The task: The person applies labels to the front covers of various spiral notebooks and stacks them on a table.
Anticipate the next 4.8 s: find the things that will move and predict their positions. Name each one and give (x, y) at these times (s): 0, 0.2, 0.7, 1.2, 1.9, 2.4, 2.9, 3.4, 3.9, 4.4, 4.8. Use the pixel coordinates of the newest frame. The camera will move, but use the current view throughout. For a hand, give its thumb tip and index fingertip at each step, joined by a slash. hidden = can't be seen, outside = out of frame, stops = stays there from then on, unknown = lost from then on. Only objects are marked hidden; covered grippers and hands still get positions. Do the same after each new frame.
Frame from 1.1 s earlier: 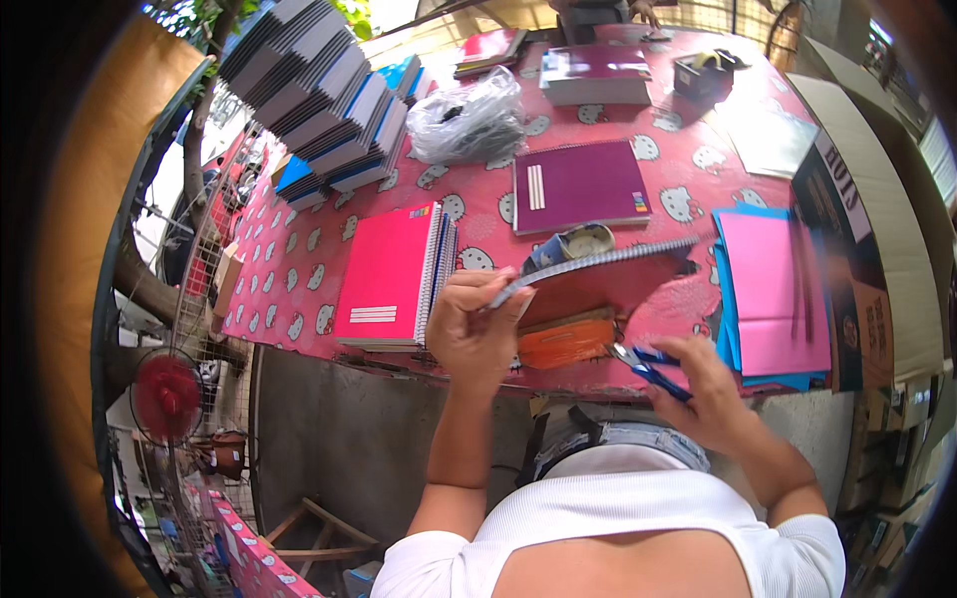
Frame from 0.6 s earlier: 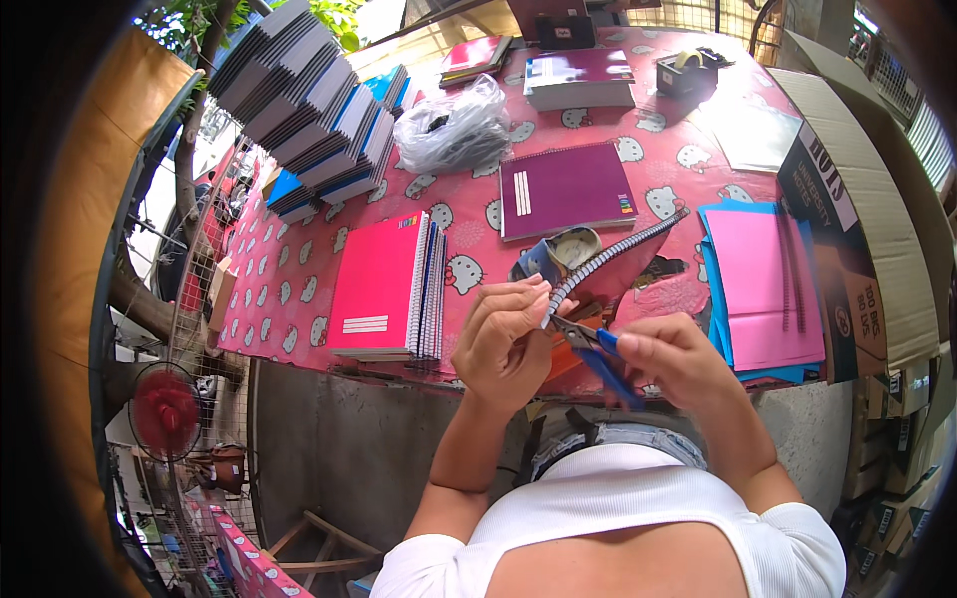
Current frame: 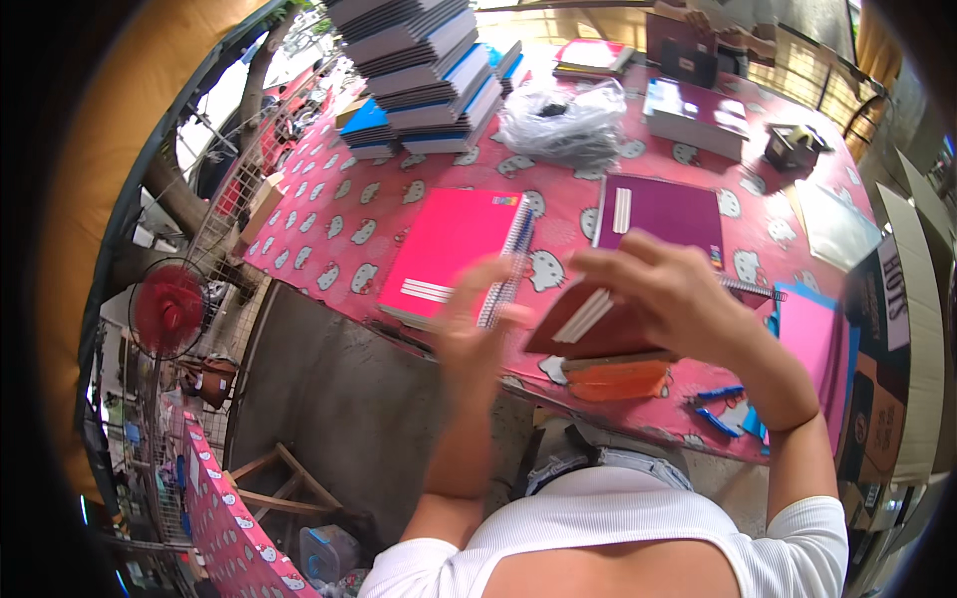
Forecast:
brown spiral notebook: (621, 321) (431, 195) (444, 265) (453, 252) stops
purple notebook: (661, 218) (661, 218) (661, 218) (652, 221) (665, 224) (681, 224) (691, 213) (694, 212) (693, 211) (712, 211) (701, 161)
yellow-orange notebook: hidden hidden hidden hidden hidden hidden hidden hidden (602, 240) (644, 210) (554, 153)
left hand: (504, 308)/(491, 267) (335, 305)/(351, 278) (341, 311)/(357, 307) (570, 199)/(559, 205) (599, 214)/(602, 217) (601, 212)/(599, 215) (596, 201)/(610, 206) (597, 200)/(610, 207) (602, 197)/(614, 206) (614, 185)/(613, 183) (528, 134)/(527, 129)
right hand: (623, 314)/(591, 260) (526, 131)/(553, 94) (502, 221)/(513, 192) (691, 237)/(712, 244) (713, 232)/(715, 239) (723, 236)/(726, 234) (627, 240)/(620, 212) (616, 241)/(601, 214) (627, 235)/(623, 198) (684, 191)/(683, 175) (722, 150)/(724, 132)

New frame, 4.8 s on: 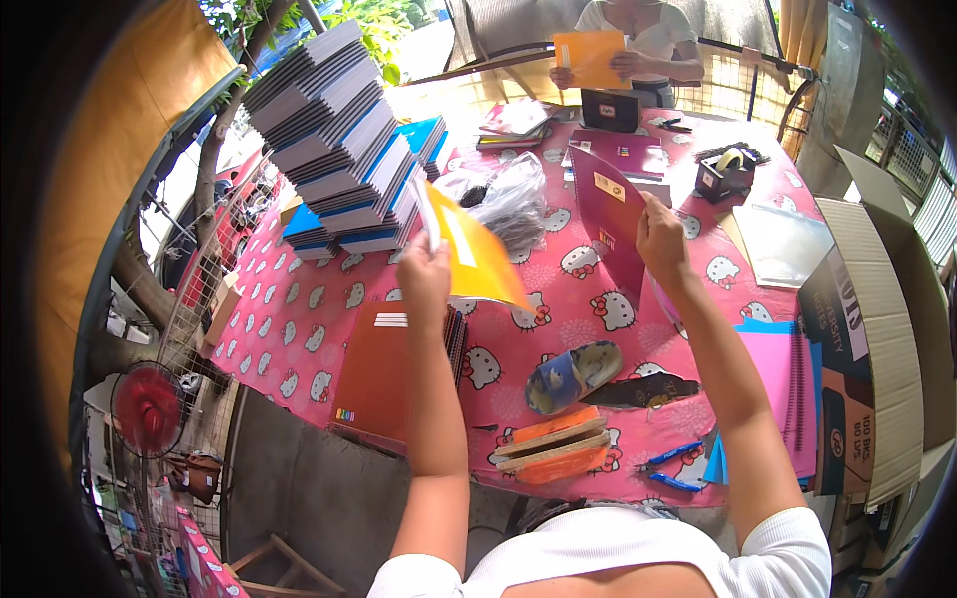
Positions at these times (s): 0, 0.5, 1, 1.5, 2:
purple notebook: (621, 232) (599, 298) (601, 317) stops
yellow-orange notebook: (473, 254) (365, 249) (507, 345) (559, 404) (552, 421)
left hand: (444, 240)/(444, 233) (277, 310)/(274, 293) (438, 414)/(415, 368) (471, 454)/(452, 434) (507, 446)/(440, 417)
right hand: (643, 213)/(644, 192) (540, 309)/(533, 292) (609, 365)/(621, 309) (627, 412)/(628, 397) (615, 447)/(624, 422)

